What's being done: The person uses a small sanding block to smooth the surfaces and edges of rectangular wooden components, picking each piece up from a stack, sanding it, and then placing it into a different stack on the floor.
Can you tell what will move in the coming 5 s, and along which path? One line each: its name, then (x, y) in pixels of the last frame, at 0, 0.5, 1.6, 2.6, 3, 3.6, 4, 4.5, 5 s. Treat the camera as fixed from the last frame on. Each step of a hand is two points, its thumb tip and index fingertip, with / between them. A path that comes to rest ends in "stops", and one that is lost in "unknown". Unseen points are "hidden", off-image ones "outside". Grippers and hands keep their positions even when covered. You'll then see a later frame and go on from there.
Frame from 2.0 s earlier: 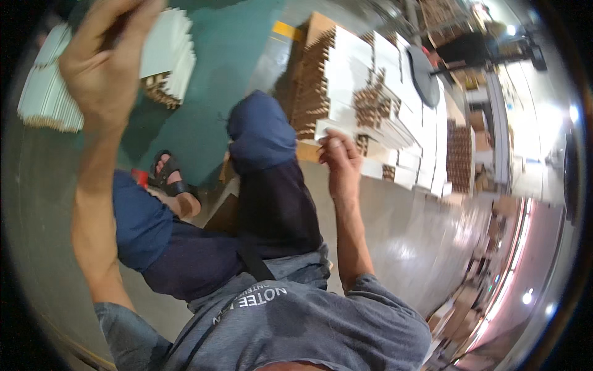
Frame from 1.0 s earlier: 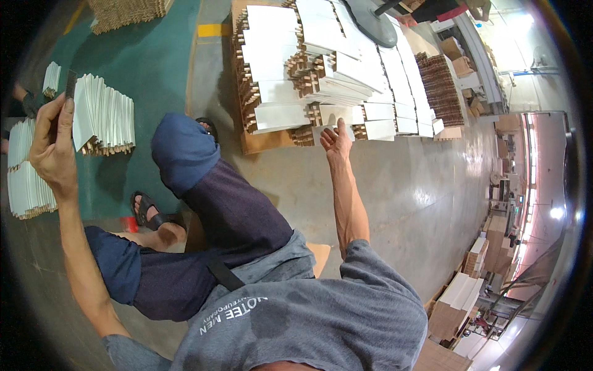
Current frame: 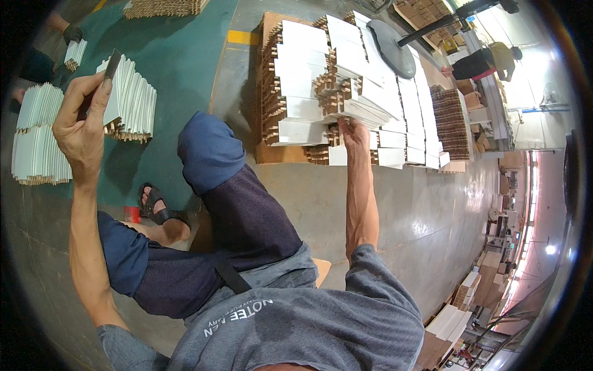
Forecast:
thin flat sanding blade: (112, 65) (108, 67) (113, 68) (169, 63) (158, 67) (151, 69) (201, 138) (121, 67) (225, 171)
white wooden slat with dowels: (353, 134) (351, 133) (342, 157) (198, 100) (190, 112) (182, 106) (188, 96) (181, 111) (185, 94)
left hand: (105, 86)/(107, 75) (101, 89)/(105, 76) (105, 90)/(109, 76) (162, 74)/(161, 67) (155, 72)/(156, 67) (141, 85)/(144, 74) (189, 146)/(189, 141) (115, 77)/(117, 70) (202, 182)/(208, 177)
right hand: (352, 118)/(350, 114) (345, 120)/(342, 120) (343, 171)/(335, 155) (194, 117)/(194, 84) (206, 99)/(174, 109) (199, 97)/(170, 104) (204, 92)/(175, 97) (196, 102)/(167, 109) (200, 85)/(171, 90)

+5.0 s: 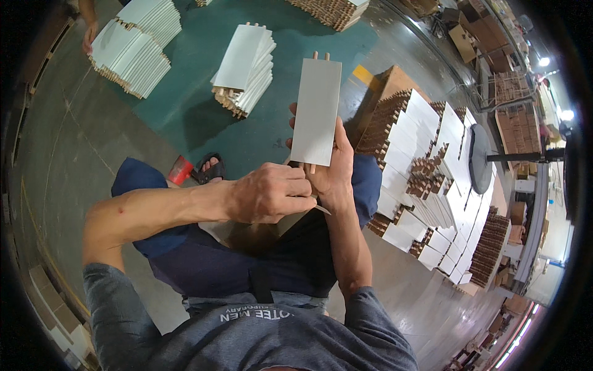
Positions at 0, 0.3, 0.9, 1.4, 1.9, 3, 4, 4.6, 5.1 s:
thin flat sanding blade: (322, 209) (300, 59) (299, 74) (298, 87) (319, 181) hidden hidden hidden (361, 161)
white wooden slat with dowels: (316, 112) (295, 121) (327, 133) (295, 145) (307, 138) (312, 136) (314, 114) (270, 123) (263, 106)
left hand: (295, 204)/(304, 204) (286, 68)/(288, 61) (302, 129)/(307, 118) (282, 93)/(286, 87) (299, 179)/(312, 172) (300, 200)/(306, 196) (331, 243)/(349, 232) (339, 191)/(335, 176) (335, 186)/(330, 168)
right hand: (338, 116)/(309, 102) (319, 123)/(289, 112) (348, 125)/(316, 113) (330, 123)/(290, 110) (331, 122)/(298, 108) (339, 120)/(310, 102) (342, 119)/(318, 112) (274, 105)/(281, 115) (281, 102)/(287, 105)

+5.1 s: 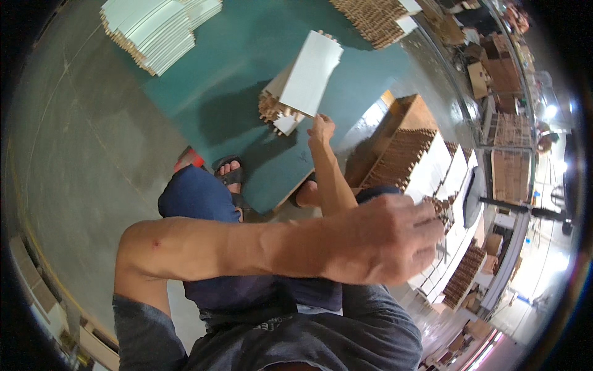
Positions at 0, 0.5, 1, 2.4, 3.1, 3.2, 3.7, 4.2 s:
thin flat sanding blade: (442, 249) (459, 169) (433, 159) (429, 144) (403, 166) (399, 188) (389, 215) hidden
white wooden slat with dowels: hidden (404, 269) (404, 269) (428, 193) (374, 161) (374, 161) (392, 152) (389, 142)
left hand: (416, 260)/(417, 246) (443, 169)/(455, 168) (418, 161)/(428, 158) (412, 145)/(420, 141) (389, 161)/(402, 158) (381, 188)/(395, 187) (374, 214)/(384, 215) (372, 190)/(375, 184)
right hand: (313, 111)/(316, 113) (352, 213)/(341, 194) (393, 254)/(386, 256) (439, 202)/(428, 174) (389, 170)/(370, 158) (392, 169)/(375, 156) (409, 157)/(390, 137) (400, 150)/(378, 130)

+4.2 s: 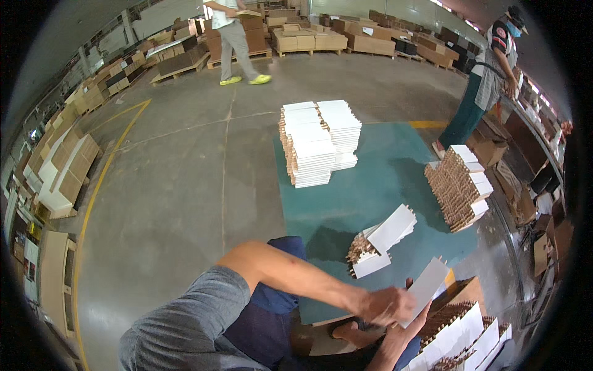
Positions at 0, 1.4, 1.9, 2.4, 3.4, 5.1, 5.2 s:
white wooden slat with dowels: (423, 291) (404, 294) (398, 294) (405, 305) (398, 301) stops
left hand: (397, 320)/(400, 317) (406, 307)/(413, 307) (410, 270)/(417, 267) (403, 303)/(412, 302) (379, 324)/(391, 325) (411, 274)/(415, 273) (409, 279)/(413, 279)
right hand: (431, 299)/(420, 282) (416, 303)/(404, 288) (411, 301)/(395, 283) (416, 303)/(404, 292) (419, 300)/(406, 282) (413, 299)/(398, 282) (414, 299)/(399, 282)

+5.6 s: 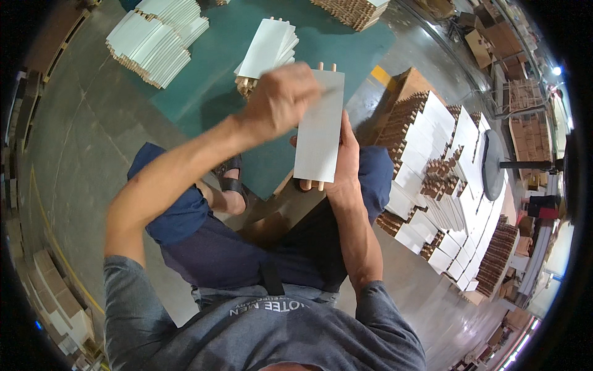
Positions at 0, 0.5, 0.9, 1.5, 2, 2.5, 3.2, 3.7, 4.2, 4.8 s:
thin flat sanding blade: (328, 91) (338, 159) (322, 67) (321, 76) hidden hidden hidden hidden hidden (355, 59)
white wooden slat with dowels: (320, 126) (329, 118) (312, 130) (321, 129) (336, 132) (306, 123) (289, 110) (282, 108) (284, 97) (284, 97)
left hand: (316, 97)/(324, 91) (319, 168)/(332, 165) (309, 76)/(316, 66) (305, 91)/(315, 83) (344, 230)/(355, 217) (371, 222)/(359, 209) (355, 186)/(349, 169) (342, 165)/(339, 150) (342, 137)/(345, 124) (334, 67)/(342, 58)
right hand: (342, 113)/(311, 104) (352, 106)/(318, 92) (336, 113)/(304, 106) (344, 115)/(316, 103) (358, 112)/(332, 109) (315, 116)/(318, 114) (297, 103)/(299, 104) (284, 120)/(289, 106) (284, 119)/(291, 114) (405, 230)/(400, 220)

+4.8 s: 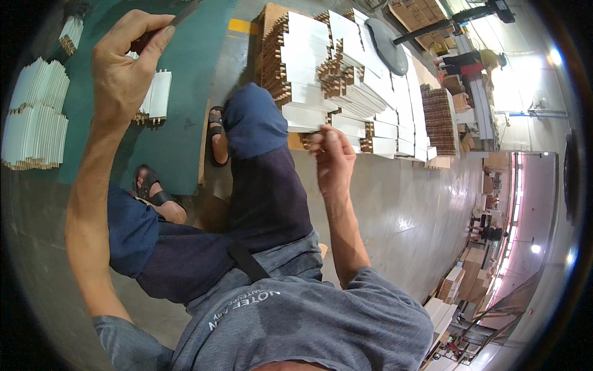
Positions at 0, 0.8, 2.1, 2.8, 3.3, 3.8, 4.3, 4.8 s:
thin flat sanding blade: (184, 14) (197, 31) (160, 28) (189, 48) (216, 91) (187, 72) (157, 53) (159, 54)
white wooden slat with dowels: hidden (341, 150) (189, 84) (193, 63) (195, 63) (191, 75) (202, 85) (194, 101)
left hand: (169, 31)/(173, 20) (182, 44)/(185, 36) (149, 40)/(150, 34) (176, 72)/(186, 57) (206, 93)/(211, 84) (197, 99)/(199, 92) (149, 67)/(150, 62) (149, 62)/(150, 57)
right hand: (328, 135)/(318, 131) (332, 153)/(328, 155) (214, 79)/(178, 90) (222, 61)/(191, 70) (223, 62)/(196, 66) (217, 72)/(185, 81) (208, 82)/(189, 84) (215, 72)/(174, 88)

